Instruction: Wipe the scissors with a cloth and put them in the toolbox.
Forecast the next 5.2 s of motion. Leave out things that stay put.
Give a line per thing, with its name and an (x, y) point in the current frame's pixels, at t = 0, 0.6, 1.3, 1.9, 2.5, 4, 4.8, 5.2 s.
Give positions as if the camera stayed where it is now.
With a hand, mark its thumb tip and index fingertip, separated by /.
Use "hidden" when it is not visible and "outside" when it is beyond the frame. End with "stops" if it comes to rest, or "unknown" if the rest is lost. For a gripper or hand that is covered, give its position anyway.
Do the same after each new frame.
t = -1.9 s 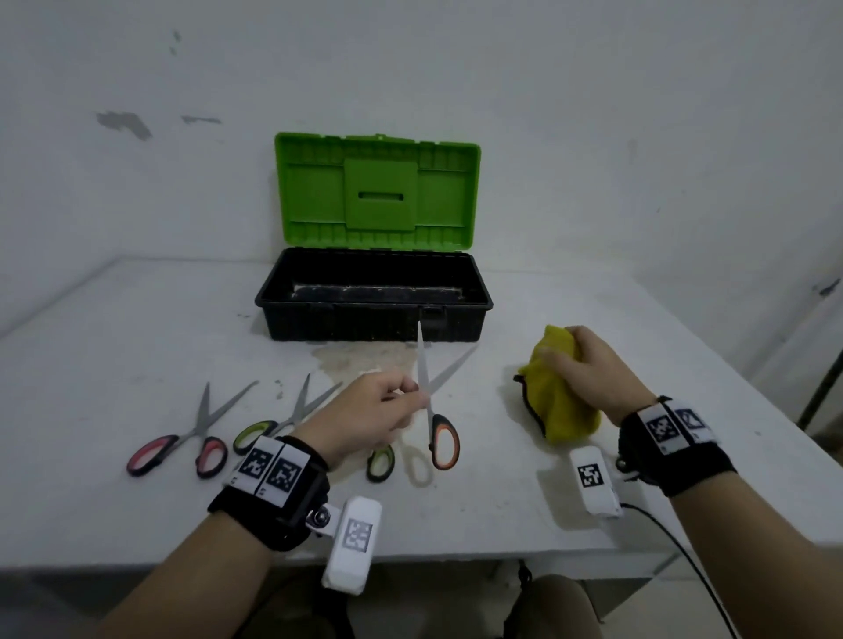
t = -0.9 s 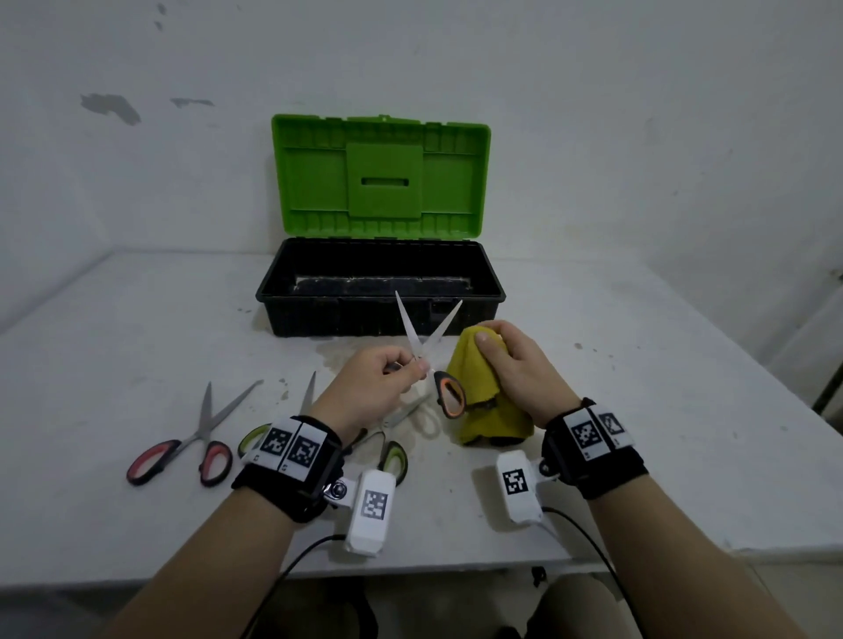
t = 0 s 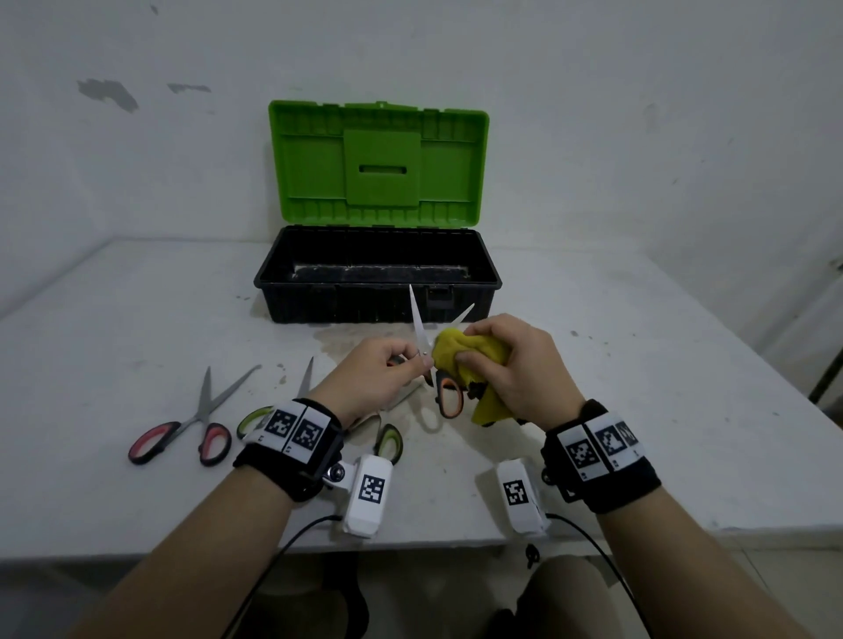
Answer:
orange-handled scissors: (427, 354) (441, 350) (441, 353) (450, 356) (443, 347) (436, 348) (444, 343) (455, 356)
yellow and black cloth: (477, 369) (489, 386) (523, 350) (494, 376) (485, 392) (497, 380) (493, 380) (519, 370)
left hand: (430, 355)/(423, 373) (451, 355)/(442, 375) (442, 355)/(438, 376) (453, 355)/(444, 375) (448, 361)/(447, 375) (437, 340)/(434, 339) (451, 347)/(455, 354) (448, 353)/(453, 361)
right hand: (460, 354)/(464, 335) (460, 351)/(465, 335) (520, 308)/(521, 304) (482, 334)/(481, 328) (459, 353)/(457, 346) (485, 336)/(486, 330) (477, 346)/(473, 339) (506, 327)/(505, 319)

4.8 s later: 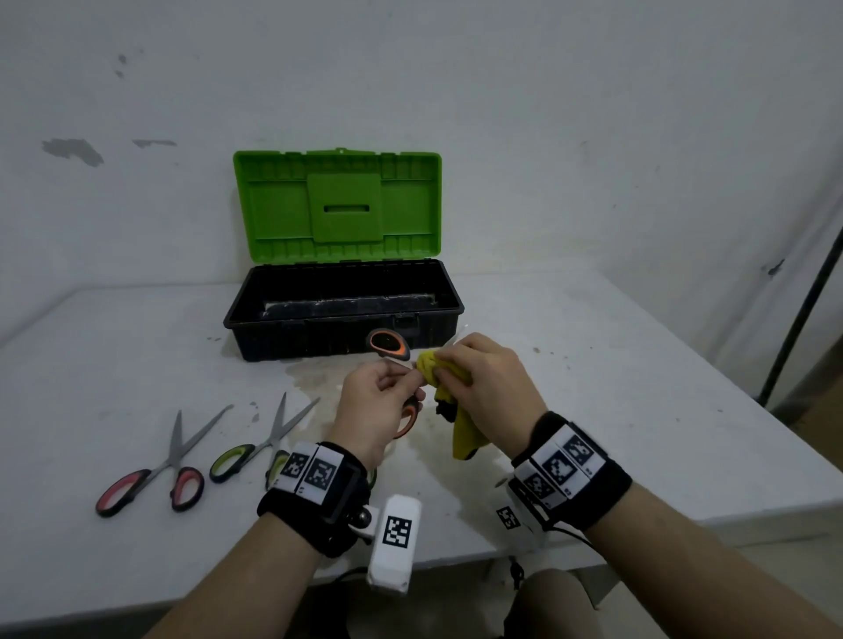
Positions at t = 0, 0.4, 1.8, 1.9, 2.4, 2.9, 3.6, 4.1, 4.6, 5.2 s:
orange-handled scissors: (410, 369) (420, 380) (420, 382) (413, 377) (404, 387) (395, 386) (400, 394) (404, 395) (405, 395) (398, 384)
yellow and black cloth: (456, 401) (479, 388) (497, 353) (500, 358) (453, 436) (435, 439) (442, 430) (442, 438) (458, 450) (476, 418)
left hand: (416, 372)/(420, 378) (414, 377)/(419, 385) (411, 375)/(418, 377) (407, 368)/(413, 374) (380, 356)/(394, 379) (389, 367)/(405, 393) (381, 366)/(397, 387) (390, 364)/(411, 383) (370, 365)/(389, 382) (400, 382)/(398, 394)
right hand: (439, 369)/(435, 363) (464, 350)/(462, 342) (502, 314)/(503, 308) (511, 312)/(508, 307) (431, 396)/(427, 383) (412, 394)/(408, 395) (423, 390)/(422, 390) (422, 398)/(422, 397) (430, 411)/(434, 409) (469, 379)/(463, 378)

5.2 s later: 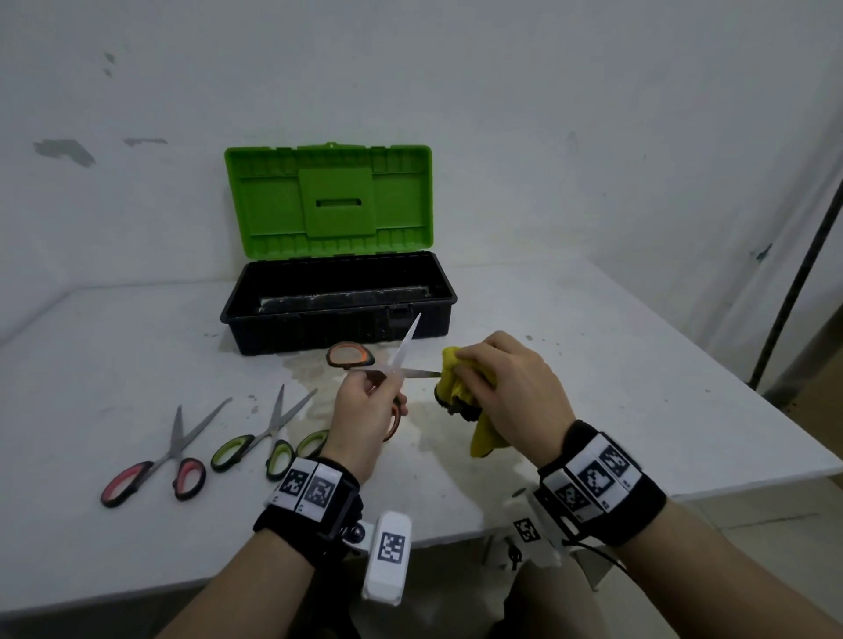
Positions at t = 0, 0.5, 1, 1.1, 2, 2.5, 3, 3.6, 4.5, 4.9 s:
orange-handled scissors: (393, 372) (402, 371) (417, 393) (421, 393) (434, 384) (433, 381) (433, 390) (434, 401) (433, 400) (434, 387)
yellow and black cloth: (469, 401) (482, 387) (485, 397) (475, 405) (476, 413) (483, 425) (495, 385) (499, 381) (476, 415) (475, 412)
left hand: (395, 369)/(393, 381) (391, 387)/(396, 380) (408, 392)/(414, 401) (416, 390)/(419, 400) (435, 385)/(428, 406) (431, 386)/(430, 404) (430, 390)/(427, 409) (430, 398)/(425, 416) (429, 410)/(424, 396) (427, 391)/(418, 376)
right hand: (461, 363)/(455, 362) (478, 353)/(472, 347) (480, 370)/(472, 353) (469, 375)/(461, 363) (455, 368)/(453, 367) (448, 387)/(443, 380) (480, 349)/(478, 348) (489, 345)/(485, 346) (459, 381)/(454, 374) (457, 378)/(452, 371)

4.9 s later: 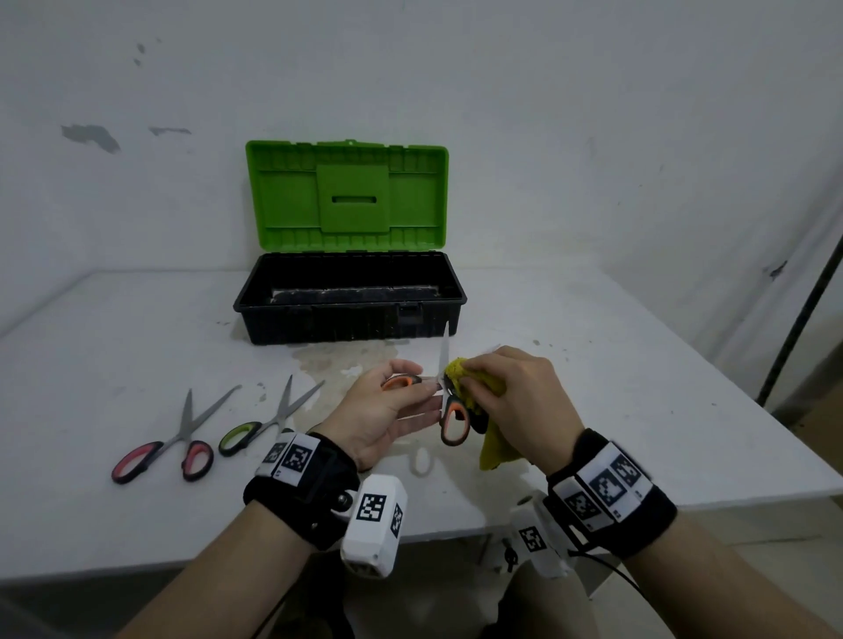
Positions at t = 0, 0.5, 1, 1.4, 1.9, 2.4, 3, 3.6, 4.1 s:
orange-handled scissors: (441, 385) (439, 370) (414, 371) (413, 372) (426, 373) (429, 377) (426, 377) (430, 383) (423, 388)
yellow and black cloth: (481, 411) (478, 410) (486, 409) (483, 411) (460, 415) (487, 399) (497, 380) (489, 392) (482, 411)
left hand: (433, 388)/(426, 373) (434, 371)/(437, 367) (416, 369)/(411, 363) (413, 370)/(416, 370) (424, 369)/(431, 373) (420, 370)/(425, 372) (418, 369)/(423, 371) (422, 375)/(429, 380) (395, 356)/(412, 369)
right hand: (465, 377)/(460, 370) (462, 377)/(459, 371) (478, 379)/(475, 372) (469, 381)/(464, 374) (445, 378)/(442, 374) (476, 361)/(468, 358) (495, 342)/(486, 344) (480, 346)/(479, 349) (475, 369)/(467, 367)

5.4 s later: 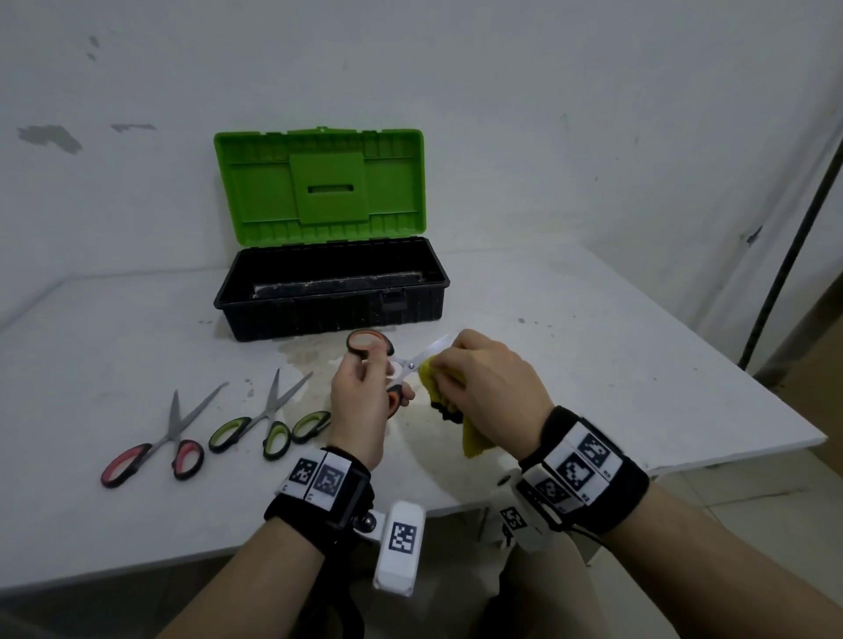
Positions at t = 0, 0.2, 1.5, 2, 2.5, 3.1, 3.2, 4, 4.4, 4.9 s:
orange-handled scissors: (410, 366) (413, 365) (428, 334) (442, 326) (427, 323) (412, 262) (407, 248) hidden hidden hidden
yellow and black cloth: (453, 406) (446, 406) (507, 399) (507, 399) (507, 399) (507, 399) (507, 399) (507, 399) (507, 399) (489, 374)
green-handled scissors: (320, 423) (320, 423) (320, 423) (320, 423) (320, 423) (320, 423) (320, 423) (320, 423) (320, 423) (343, 425)
left hand: (379, 340)/(390, 358) (405, 351)/(413, 375) (377, 326)/(404, 328) (394, 341)/(401, 334) (414, 354)/(415, 348) (287, 255)/(292, 249) (249, 245)/(253, 242) (229, 285)/(232, 282) (241, 283)/(238, 274) (333, 414)/(325, 399)
right hand: (436, 368)/(436, 376) (433, 368)/(434, 379) (416, 367)/(425, 386) (453, 358)/(455, 376) (438, 344)/(452, 342) (409, 271)/(436, 300) (402, 256)/(431, 278) (404, 276)/(408, 275) (405, 269)/(411, 277) (487, 386)/(503, 360)

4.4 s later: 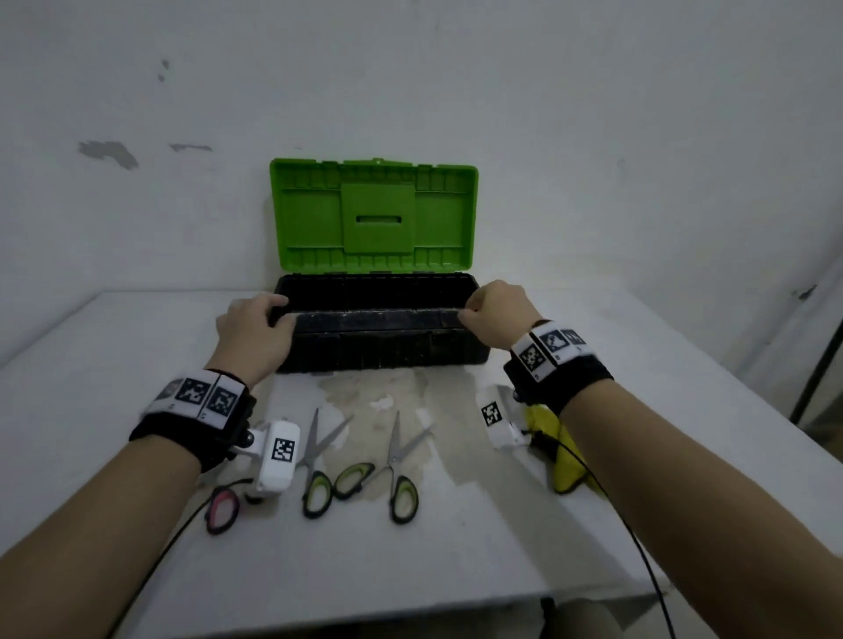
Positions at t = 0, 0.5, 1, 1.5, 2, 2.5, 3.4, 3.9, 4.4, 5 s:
yellow and black cloth: (560, 448) (538, 429) (547, 423) (548, 451) (536, 460) (534, 451) (546, 454) (529, 469) (530, 484) (542, 471)
green-handled scissors: (393, 462) (400, 476) (406, 448) (460, 434) (467, 440) (468, 443) (482, 438) (487, 445) (494, 449) (506, 451)
left hand: (290, 316)/(287, 305) (380, 469)/(368, 449) (381, 442)/(378, 438) (452, 428)/(453, 448) (457, 437)/(458, 459) (459, 439)/(459, 459) (471, 436)/(469, 455) (475, 441)/(474, 458) (486, 444)/(487, 461) (495, 449)/(492, 472)
right hand: (463, 314)/(468, 322) (545, 448)/(560, 418) (570, 417)/(572, 415) (546, 390)/(539, 403) (530, 426)/(518, 417) (545, 373)/(527, 368) (555, 410)/(548, 384) (522, 414)/(507, 394) (506, 425)/(507, 406) (531, 405)/(524, 395)

